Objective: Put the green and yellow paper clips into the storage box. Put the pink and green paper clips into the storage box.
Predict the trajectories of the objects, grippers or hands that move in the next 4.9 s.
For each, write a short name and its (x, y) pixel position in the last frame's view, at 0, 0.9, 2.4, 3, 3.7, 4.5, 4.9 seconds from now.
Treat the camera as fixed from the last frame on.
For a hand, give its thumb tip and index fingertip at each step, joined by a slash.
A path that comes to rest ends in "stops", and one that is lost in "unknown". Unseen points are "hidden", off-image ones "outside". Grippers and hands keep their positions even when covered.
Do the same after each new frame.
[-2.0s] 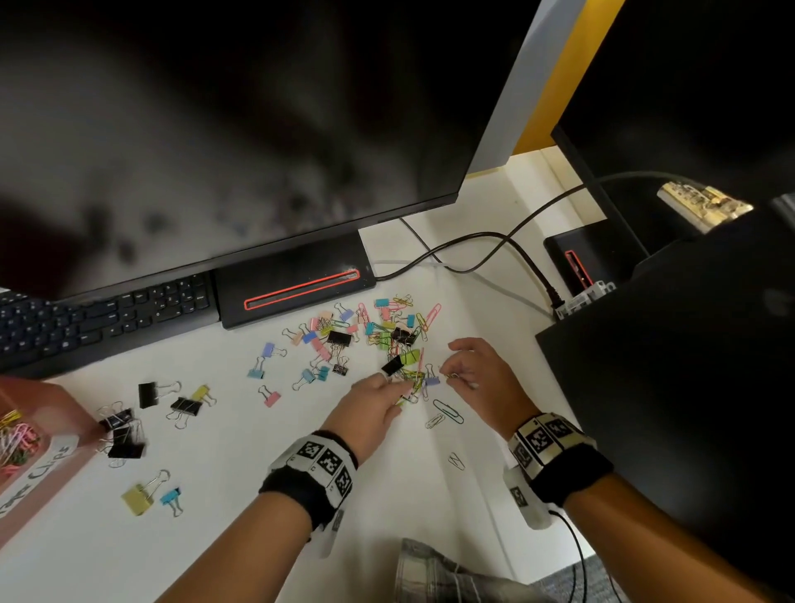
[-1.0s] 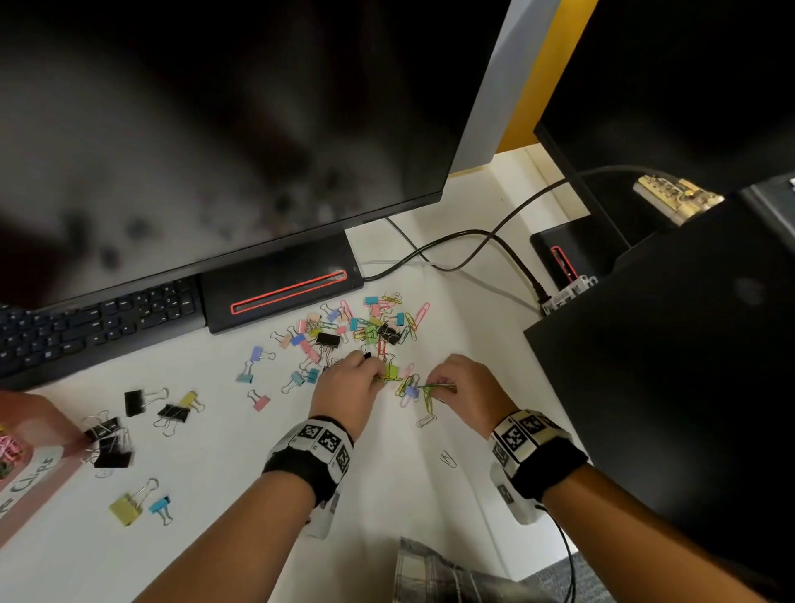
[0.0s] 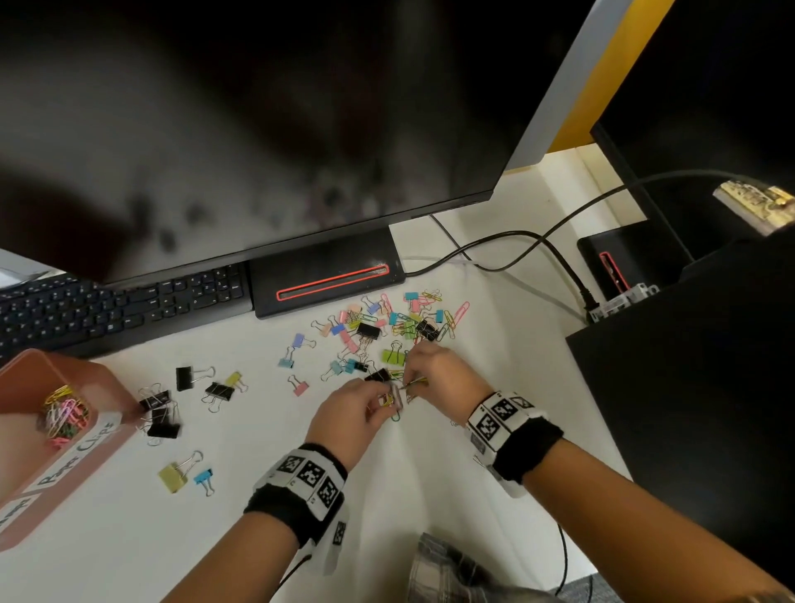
green and yellow paper clips: (412, 382) (424, 361) outside hidden hidden hidden hidden
small bunch of colored paper clips: (391, 400) (363, 395) outside hidden hidden hidden hidden
green and blue paper clips: hidden hidden hidden hidden hidden (448, 398) (465, 393)
left hand: (394, 405)/(392, 386) (358, 406)/(362, 393) outside (282, 410)/(290, 403) (358, 395)/(360, 397) (333, 379)/(335, 378) (334, 380)/(338, 379)
right hand: (412, 389)/(408, 384) (422, 366)/(417, 357) outside (381, 398)/(369, 384) (422, 373)/(425, 375) (456, 408)/(461, 413) (468, 398)/(463, 390)

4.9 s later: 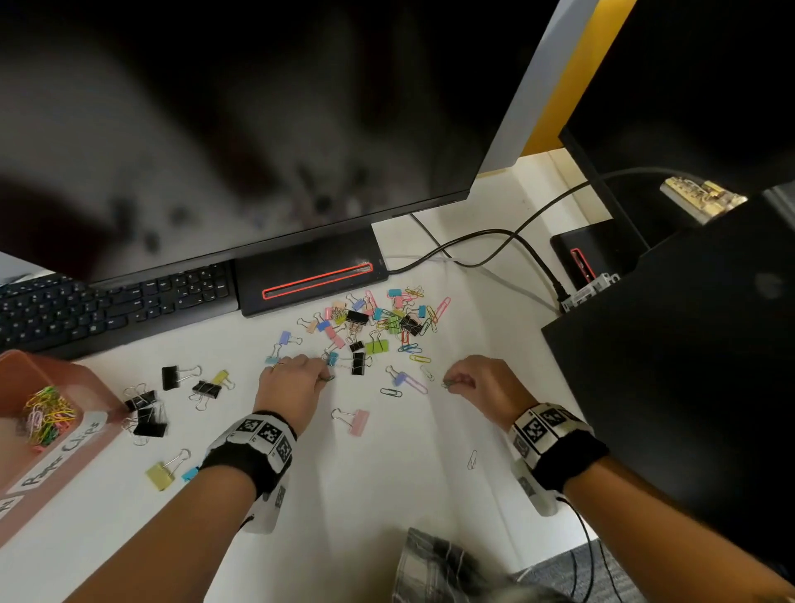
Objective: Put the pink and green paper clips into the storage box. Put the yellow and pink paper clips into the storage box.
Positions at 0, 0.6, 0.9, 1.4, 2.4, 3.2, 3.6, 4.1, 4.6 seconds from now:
green and blue paper clips: (447, 383) (460, 459) (453, 444) (437, 394) (413, 366) outside hidden hidden hidden
left hand: (321, 375)/(325, 374) (395, 392)/(402, 383) (389, 386)/(390, 384) (383, 387)/(386, 386) (388, 384)/(395, 372) outside (55, 424)/(69, 400) (355, 363)/(360, 338) (373, 339)/(368, 327)
right hand: (450, 387)/(446, 381) (465, 460)/(465, 465) (455, 436)/(445, 430) (439, 394)/(433, 392) (418, 361)/(416, 362) (7, 406)/(9, 399) (126, 372)/(126, 366) (433, 395)/(438, 374) (433, 330)/(432, 330)

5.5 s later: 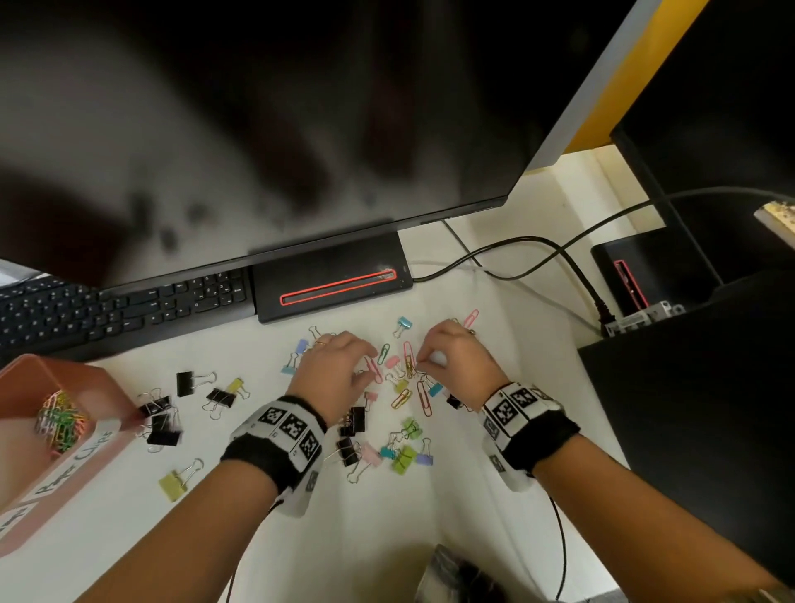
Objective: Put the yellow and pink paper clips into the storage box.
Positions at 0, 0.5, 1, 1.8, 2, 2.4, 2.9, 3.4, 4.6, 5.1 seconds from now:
yellow and pink paper clips: (374, 369) (374, 367) (377, 364) (383, 358) (399, 377) (403, 383) (397, 375) (385, 372) outside hidden
pink paper clips: (471, 320) (471, 320) (468, 331) (465, 353) (458, 356) (453, 358) (444, 368) (443, 361) (38, 415) hidden
left hand: (371, 371)/(377, 354) (379, 367)/(374, 361) (368, 347)/(369, 351) (377, 353)/(381, 353) (401, 380)/(399, 370) (401, 383)/(402, 380) (389, 376)/(389, 375) (382, 377)/(374, 380) (13, 438)/outside (102, 430)/(116, 408)
right hand: (419, 366)/(420, 362) (408, 351)/(404, 342) (467, 336)/(466, 337) (471, 355)/(463, 338) (462, 361)/(453, 332) (456, 356)/(460, 356) (442, 367)/(447, 366) (439, 361)/(440, 358) (49, 413)/(40, 415) (183, 404)/(180, 400)

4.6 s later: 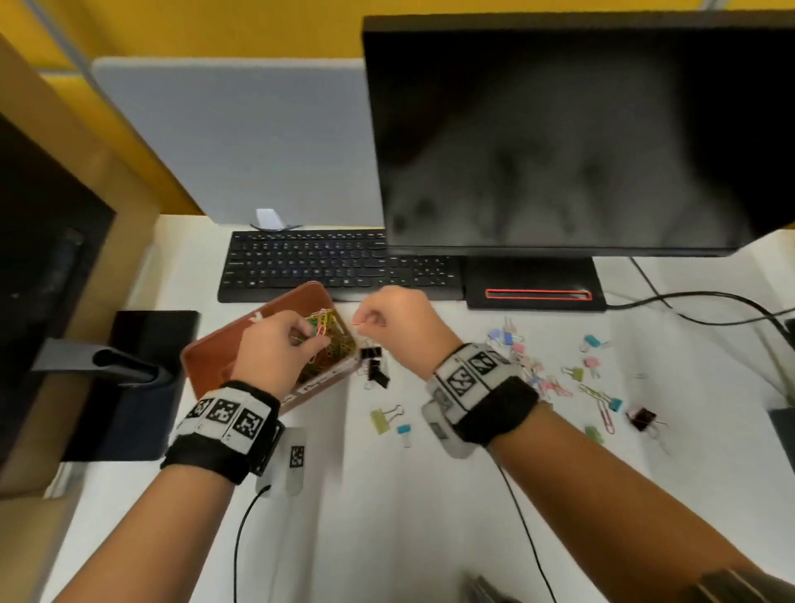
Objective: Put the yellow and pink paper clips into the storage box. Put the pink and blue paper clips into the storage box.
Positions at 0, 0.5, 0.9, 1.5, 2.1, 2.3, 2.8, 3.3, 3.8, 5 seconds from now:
left hand: (328, 337)/(314, 340) (387, 350)/(394, 337) (474, 343)/(464, 308) (459, 342)/(463, 315) (458, 327)/(460, 295) (454, 327)/(460, 298) (452, 331)/(454, 335) (489, 342)/(487, 345) (518, 357)/(515, 363) (599, 397)/(583, 389)
right hand: (367, 324)/(358, 324) (444, 349)/(438, 346) (592, 390)/(592, 366) (611, 361)/(606, 347) (609, 361)/(607, 362) (609, 360)/(605, 363) (609, 372)/(605, 374) (564, 388)/(559, 395) (584, 378)/(572, 376) (654, 390)/(641, 390)

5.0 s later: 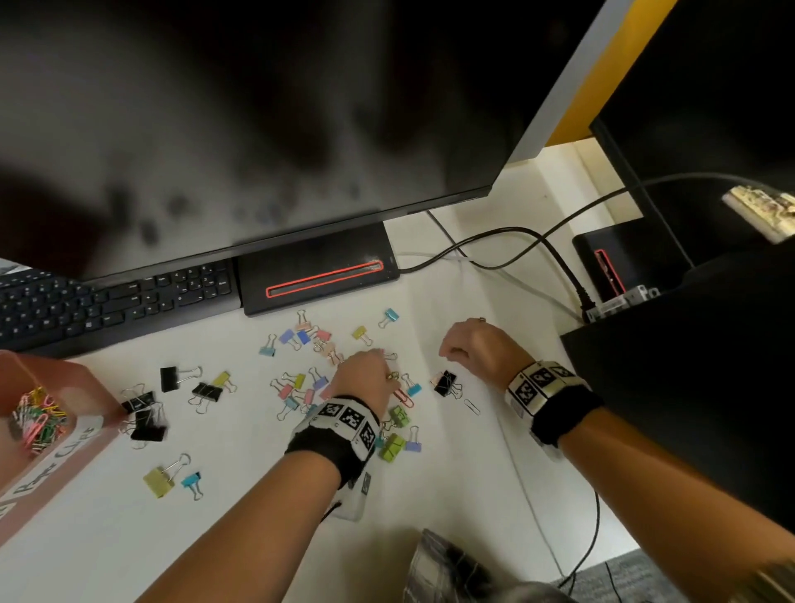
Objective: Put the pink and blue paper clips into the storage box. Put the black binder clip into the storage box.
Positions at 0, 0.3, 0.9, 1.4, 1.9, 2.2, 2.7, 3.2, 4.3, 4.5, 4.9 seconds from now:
large red paper clip: (402, 397) (402, 397) (394, 389) (375, 379) outside hidden hidden hidden hidden hidden hidden
black binder clip: (346, 410) (346, 410) (346, 410) (346, 410) (346, 410) (346, 410) (346, 410) hidden (307, 428) (291, 422) (267, 432)
black binder clip: (445, 383) (445, 383) (445, 383) (445, 383) (445, 383) (445, 383) (445, 383) (445, 383) (447, 374) (447, 373) (428, 390)
left hand: (396, 376)/(385, 369) (385, 373)/(383, 373) (390, 382)/(387, 378) (364, 377)/(369, 376) outside outside (186, 475)/(170, 424) (193, 474)/(193, 427) (319, 440)/(313, 406) (303, 426)/(298, 418) (254, 421)/(257, 419)
right hand: (449, 350)/(442, 352) (461, 359)/(455, 360) (465, 403)/(459, 404) (437, 431)/(426, 429) (33, 427)/(23, 431) outside (208, 453)/(187, 417) (317, 429)/(309, 378) (429, 392)/(404, 367) (443, 376)/(427, 349) (427, 412)/(418, 379)

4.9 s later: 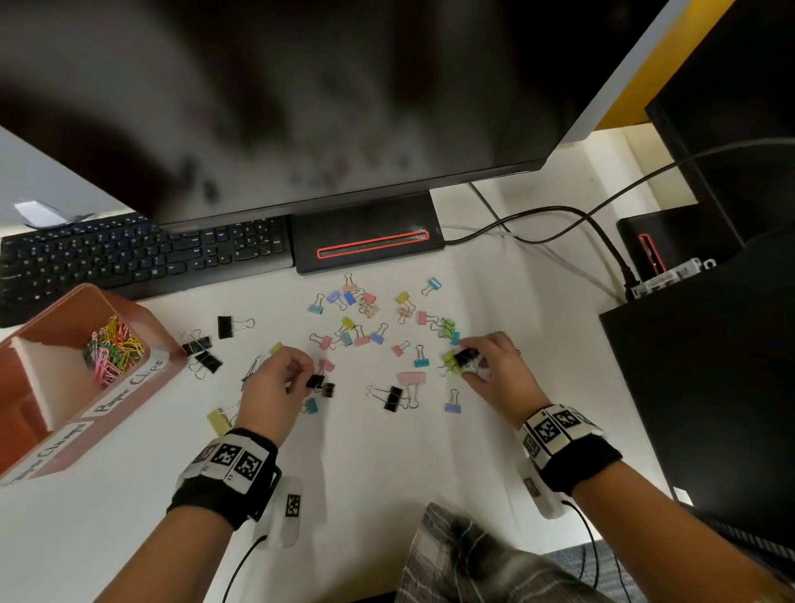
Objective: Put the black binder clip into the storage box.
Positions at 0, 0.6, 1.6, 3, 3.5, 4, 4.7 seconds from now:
yellow and blue binder clips: (220, 420) hidden (228, 421) (158, 414) (11, 421) stops
black binder clip: (393, 399) (393, 399) (320, 379) (252, 372) (14, 397) (39, 386) (39, 386)
black binder clip: (316, 380) (286, 367) (261, 378) hidden hidden hidden hidden
black binder clip: (466, 357) (459, 341) (449, 349) stops
left hand: (305, 369)/(308, 367) (272, 355)/(277, 350) (240, 433)/(205, 393) (138, 432)/(135, 413) outside (213, 400)/(213, 354) (228, 378)/(223, 330)
right hand: (465, 376)/(459, 344) (475, 343)/(451, 325) (318, 416)/(299, 363) (213, 395)/(205, 388) outside (251, 403)/(225, 376) (281, 377)/(271, 371)

